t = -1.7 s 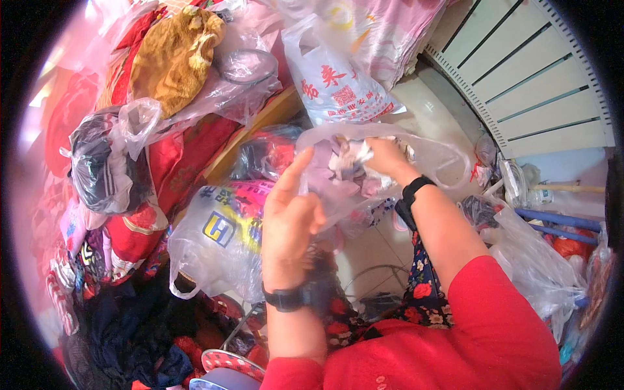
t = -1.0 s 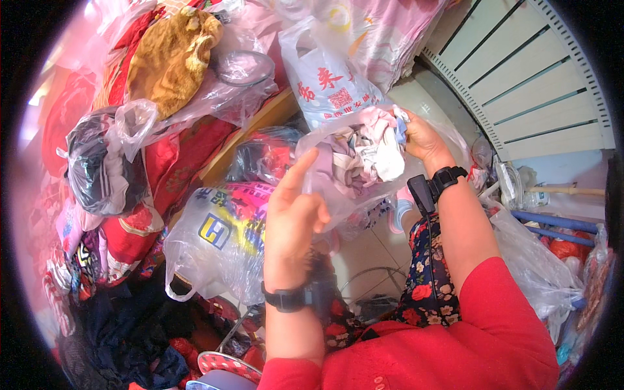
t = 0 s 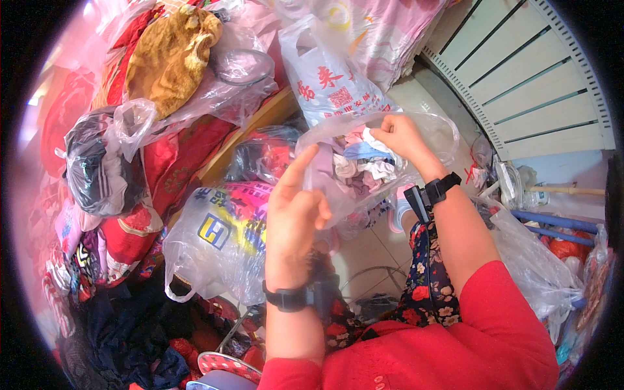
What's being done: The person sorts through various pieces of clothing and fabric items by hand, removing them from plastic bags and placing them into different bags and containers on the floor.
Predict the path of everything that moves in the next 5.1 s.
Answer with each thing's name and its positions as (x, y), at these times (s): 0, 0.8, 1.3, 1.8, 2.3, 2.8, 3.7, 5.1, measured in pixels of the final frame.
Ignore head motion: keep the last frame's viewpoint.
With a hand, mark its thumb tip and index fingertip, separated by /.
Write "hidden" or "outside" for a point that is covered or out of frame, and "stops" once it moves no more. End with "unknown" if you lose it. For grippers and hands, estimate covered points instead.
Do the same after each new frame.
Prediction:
clear plastic bag of light-colored socks: (363, 168) (357, 163) (370, 159) (378, 171) (378, 167) (377, 167) (373, 172) (353, 184)
white sock: (376, 139) (385, 171) (355, 147) (359, 149) (380, 141) (389, 131) (386, 138) hidden
left hand: (320, 192)/(314, 149) (355, 184)/(355, 155) (340, 149)/(357, 152) (315, 146)/(327, 137) (314, 146)/(309, 128) (327, 151)/(326, 144) (328, 148)/(325, 133) (304, 168)/(305, 141)
right hand: (374, 133)/(384, 127) (395, 157)/(389, 152) (366, 165)/(368, 132) (392, 136)/(387, 121) (450, 108)/(435, 103) (447, 111)/(441, 102) (455, 107)/(451, 100) (345, 162)/(339, 156)

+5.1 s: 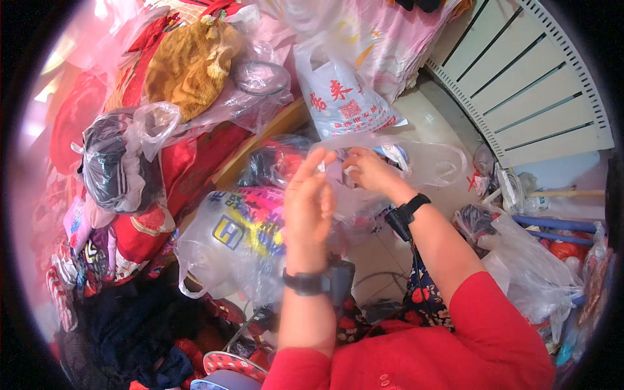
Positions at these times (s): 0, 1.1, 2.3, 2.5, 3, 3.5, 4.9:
clear plastic bag of light-colored socks: (363, 187) (344, 179) (355, 176) (359, 174) (355, 176) (354, 178) (370, 189)
lilac-pink sock: hidden hidden hidden hidden hidden (341, 173) (374, 159)
left hand: (318, 172)/(319, 148) (295, 184)/(292, 154) (309, 192)/(310, 158) (319, 185)/(318, 151) (327, 181)/(325, 150) (322, 182)/(321, 152) (323, 172)/(320, 143)
right hand: (353, 170)/(348, 164) (340, 148)/(339, 147) (354, 151)/(346, 127) (372, 157)/(371, 130) (376, 159)/(375, 143) (355, 164)/(359, 154) (397, 147)/(392, 147)

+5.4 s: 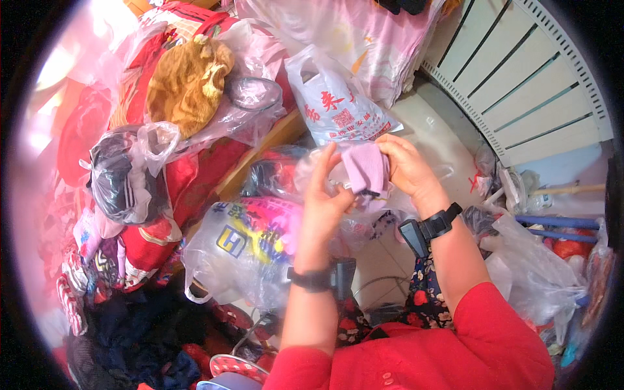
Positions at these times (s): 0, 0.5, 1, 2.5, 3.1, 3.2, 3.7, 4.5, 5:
clear plastic bag of light-colored socks: (361, 200) (352, 201) (352, 190) (360, 184) (357, 186) (360, 181) (361, 189) (355, 178) (352, 175)
lilac-pink sock: (365, 168) (350, 178) (347, 160) hidden hidden hidden hidden hidden hidden
left hand: (354, 188)/(335, 147) (324, 162)/(329, 155) (286, 167)/(286, 158) (304, 177)/(301, 145) (313, 173)/(311, 144) (309, 174)/(308, 145) (315, 175)/(314, 145) (318, 187)/(300, 161) (307, 214)/(286, 193)
right hand: (383, 140)/(376, 142) (366, 177)/(360, 170) (411, 148)/(402, 144) (392, 163)/(396, 146) (359, 162)/(355, 157) (372, 153)/(372, 144) (375, 173)/(375, 163) (380, 168)/(383, 155) (491, 223)/(487, 224)

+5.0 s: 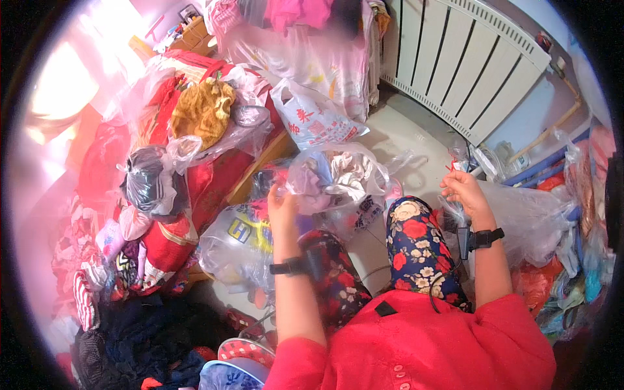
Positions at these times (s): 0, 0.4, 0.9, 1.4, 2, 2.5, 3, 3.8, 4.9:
small plastic bag of dark and red clothes: (452, 210) (452, 210) (452, 210) (452, 210) (459, 196) (440, 207) (430, 209) (450, 168) (405, 221)
left hand: (293, 191)/(278, 181) (306, 203)/(305, 193) (338, 203)/(329, 186) (491, 225)/(495, 220) (496, 212)/(499, 208) (499, 217)/(503, 213) (498, 216)/(500, 214) (418, 183)/(420, 177) (371, 222)/(372, 209)
right hand: (446, 175)/(444, 177) (458, 210)/(451, 203) (437, 244)/(440, 242) (431, 218)/(433, 220) (455, 206)/(461, 193) (430, 220)/(429, 221) (427, 225)/(440, 218) (462, 171)/(461, 169) (437, 202)/(430, 192)

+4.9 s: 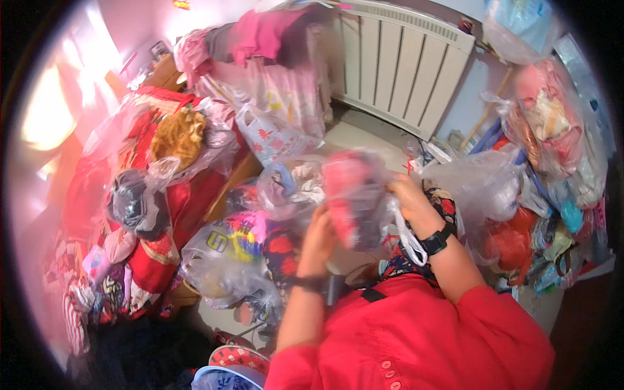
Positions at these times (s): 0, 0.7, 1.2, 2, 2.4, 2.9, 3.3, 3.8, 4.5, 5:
small plastic bag of dark and red clothes: (356, 198) (351, 230) (354, 234) (360, 235) (354, 246) (360, 244) (354, 230) (342, 231) (339, 224) (339, 224)
left hand: (330, 211)/(331, 202) (341, 217)/(340, 213) (344, 222)/(343, 217) (341, 226)/(344, 220) (336, 232)/(339, 225) (342, 233)/(339, 229) (326, 216)/(327, 223) (316, 217)/(319, 226) (374, 207)/(378, 200) (390, 209)/(398, 202)
right hand: (382, 178)/(375, 172) (361, 200)/(356, 193) (348, 225)/(354, 222) (385, 189)/(384, 203) (356, 231)/(359, 239) (367, 224)/(369, 225) (364, 205)/(369, 210) (378, 196)/(378, 195) (401, 238)/(405, 236) (416, 224)/(426, 222)

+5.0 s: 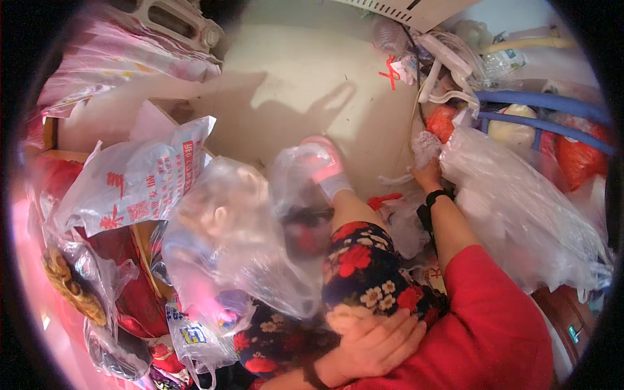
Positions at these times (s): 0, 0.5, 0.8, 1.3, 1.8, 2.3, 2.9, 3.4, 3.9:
small knotted bag of white dotted fabric: (425, 149) (410, 158) (432, 211) (481, 358) (514, 332) (541, 266) (551, 221) (555, 252) (553, 243)
left hand: (402, 338)/(417, 322) (399, 330)/(414, 315) (403, 318)/(411, 315) (464, 348)/(470, 329) (464, 307)/(474, 291) (470, 309)/(475, 297) (472, 291)/(477, 284) (478, 292)/(483, 286) (473, 300)/(478, 295)
right hand: (414, 165)/(428, 158) (405, 169)/(414, 166) (442, 176)/(429, 168) (498, 279)/(493, 260) (507, 311)/(516, 293) (537, 265)/(541, 258) (547, 205)/(554, 199) (546, 244)/(552, 242) (546, 233)/(551, 228)

